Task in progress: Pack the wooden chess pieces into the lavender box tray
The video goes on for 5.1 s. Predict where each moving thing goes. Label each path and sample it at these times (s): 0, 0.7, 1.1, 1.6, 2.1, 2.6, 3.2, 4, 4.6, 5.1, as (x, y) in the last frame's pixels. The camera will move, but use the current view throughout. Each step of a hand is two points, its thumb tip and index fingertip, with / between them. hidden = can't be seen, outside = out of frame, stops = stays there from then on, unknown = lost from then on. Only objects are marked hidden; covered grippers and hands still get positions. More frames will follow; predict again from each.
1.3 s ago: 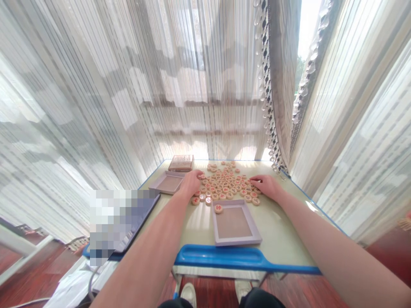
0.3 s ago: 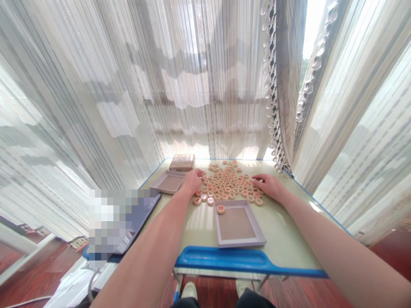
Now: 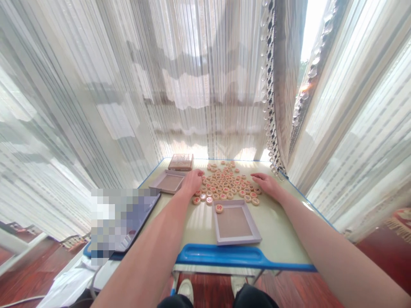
left hand: (196, 179)/(202, 174) (202, 172)/(203, 177) (198, 169)/(202, 176) stops
right hand: (253, 178)/(250, 177) (232, 164)/(231, 162) (236, 169)/(237, 169) (234, 176)/(231, 171) (234, 176)/(235, 174) (227, 172)/(231, 170) (216, 175)/(217, 174) (216, 172)/(215, 168) (221, 169)/(217, 165) (216, 169)/(219, 165)

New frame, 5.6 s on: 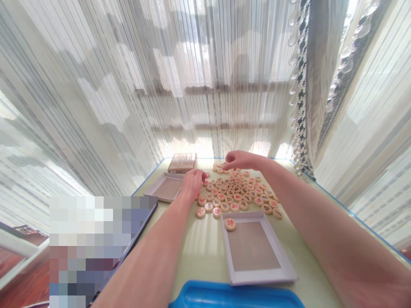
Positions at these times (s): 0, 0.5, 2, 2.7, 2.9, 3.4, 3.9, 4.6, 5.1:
left hand: (202, 173)/(207, 177) (201, 172)/(207, 177) (206, 176)/(209, 183) (213, 184)/(214, 184) (220, 192)/(221, 189) (218, 190)/(217, 183) (211, 184)/(214, 180) (202, 182)/(207, 179) (198, 186)/(205, 180)
right hand: (223, 170)/(228, 167) (223, 170)/(228, 166) (248, 214)/(251, 210) (279, 183)/(278, 183) (277, 184)/(276, 182) (257, 190)/(252, 186) stops

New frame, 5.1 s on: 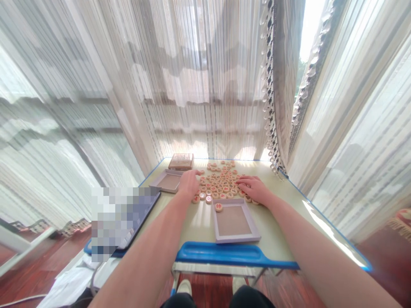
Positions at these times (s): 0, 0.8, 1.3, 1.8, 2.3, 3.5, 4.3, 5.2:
left hand: (194, 181)/(200, 176) (199, 181)/(203, 181) (200, 180)/(203, 181) (199, 181)/(203, 182) (213, 190)/(214, 191) (214, 179)/(214, 177) (227, 187)/(222, 183) (209, 178)/(209, 180)
right hand: (240, 185)/(236, 183) (243, 184)/(237, 183) (247, 184)/(242, 184) (244, 186)/(242, 186) (238, 188)/(235, 187) (242, 185)/(239, 186) (231, 189)/(227, 180) (244, 182)/(242, 179)

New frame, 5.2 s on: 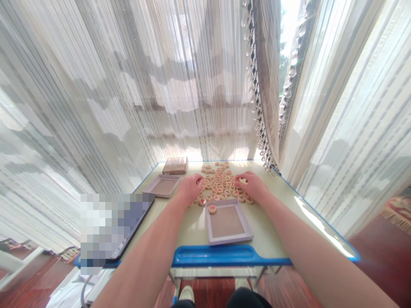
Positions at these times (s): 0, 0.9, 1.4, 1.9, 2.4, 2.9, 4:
round wooden chess piece with red character: hidden hidden (244, 181) (230, 182) (222, 203) (224, 207) (216, 204)
left hand: (202, 180)/(203, 183) (207, 185)/(206, 190) (212, 191)/(212, 193) (214, 216)/(216, 212) (214, 209)/(215, 208) (217, 210)/(216, 208) (212, 196)/(211, 194)
right hand: (237, 182)/(236, 180) (245, 179)/(245, 178) (245, 180)/(245, 179) (232, 181)/(230, 179) (226, 205)/(225, 202) (228, 209)/(225, 205) (219, 209)/(215, 209)

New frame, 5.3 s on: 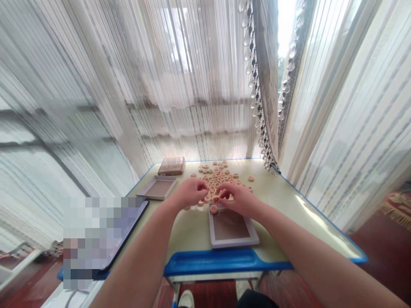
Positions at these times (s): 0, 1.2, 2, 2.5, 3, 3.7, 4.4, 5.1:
round wooden chess piece with red character: (216, 198) (214, 206) stops
left hand: (205, 194)/(208, 196) (207, 203)/(211, 207) (198, 182)/(199, 185) (199, 181)/(198, 175) (196, 178)/(199, 179) (199, 186)/(200, 186) (218, 191)/(215, 185) (211, 192)/(212, 193)
right hand: (218, 200)/(216, 194) (215, 208)/(213, 204) (214, 210)/(210, 206) (231, 182)/(229, 182) (238, 183)/(231, 182) (233, 183)/(229, 183) (219, 196)/(216, 188) (227, 216)/(226, 215)

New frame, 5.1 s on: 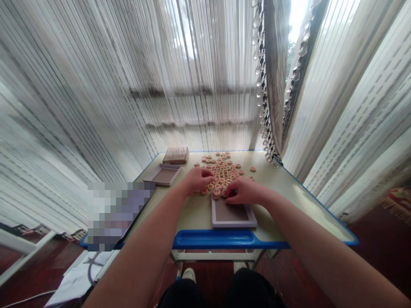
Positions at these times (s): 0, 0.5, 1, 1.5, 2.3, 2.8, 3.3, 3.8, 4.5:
round wooden chess piece: (225, 196) (224, 196) (225, 197) (226, 199) (219, 202) (217, 202) stops
left hand: (214, 179)/(214, 180) (213, 180)/(213, 182) (209, 181)/(212, 182) (210, 182)/(212, 183) (210, 184)/(211, 187) (212, 187)/(211, 193) stops
right hand: (228, 201)/(228, 200) (229, 198)/(222, 196) (229, 199)/(223, 196) (229, 200)/(222, 196) (223, 204)/(219, 201) (223, 203)/(221, 202) (217, 206)/(217, 201) (217, 206)/(215, 203) (216, 194)/(216, 194)

